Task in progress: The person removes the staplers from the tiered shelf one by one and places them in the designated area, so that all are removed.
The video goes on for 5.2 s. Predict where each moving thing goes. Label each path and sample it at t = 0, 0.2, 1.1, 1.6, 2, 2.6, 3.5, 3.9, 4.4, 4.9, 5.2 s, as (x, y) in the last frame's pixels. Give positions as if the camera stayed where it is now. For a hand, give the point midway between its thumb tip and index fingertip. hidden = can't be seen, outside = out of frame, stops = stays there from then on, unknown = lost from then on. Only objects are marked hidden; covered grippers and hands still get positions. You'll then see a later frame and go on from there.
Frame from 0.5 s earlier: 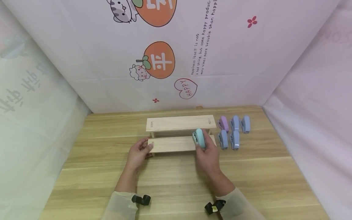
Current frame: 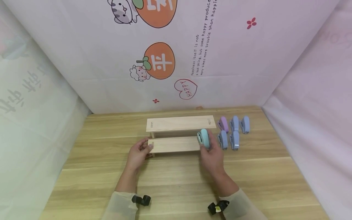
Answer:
mint green stapler: (203, 138) (205, 138) (213, 138) (218, 138) (222, 138) (228, 138) (242, 137) (248, 137) stops
right hand: (208, 138) (209, 138) (217, 138) (223, 138) (226, 137) (232, 137) (246, 136) (252, 136) stops

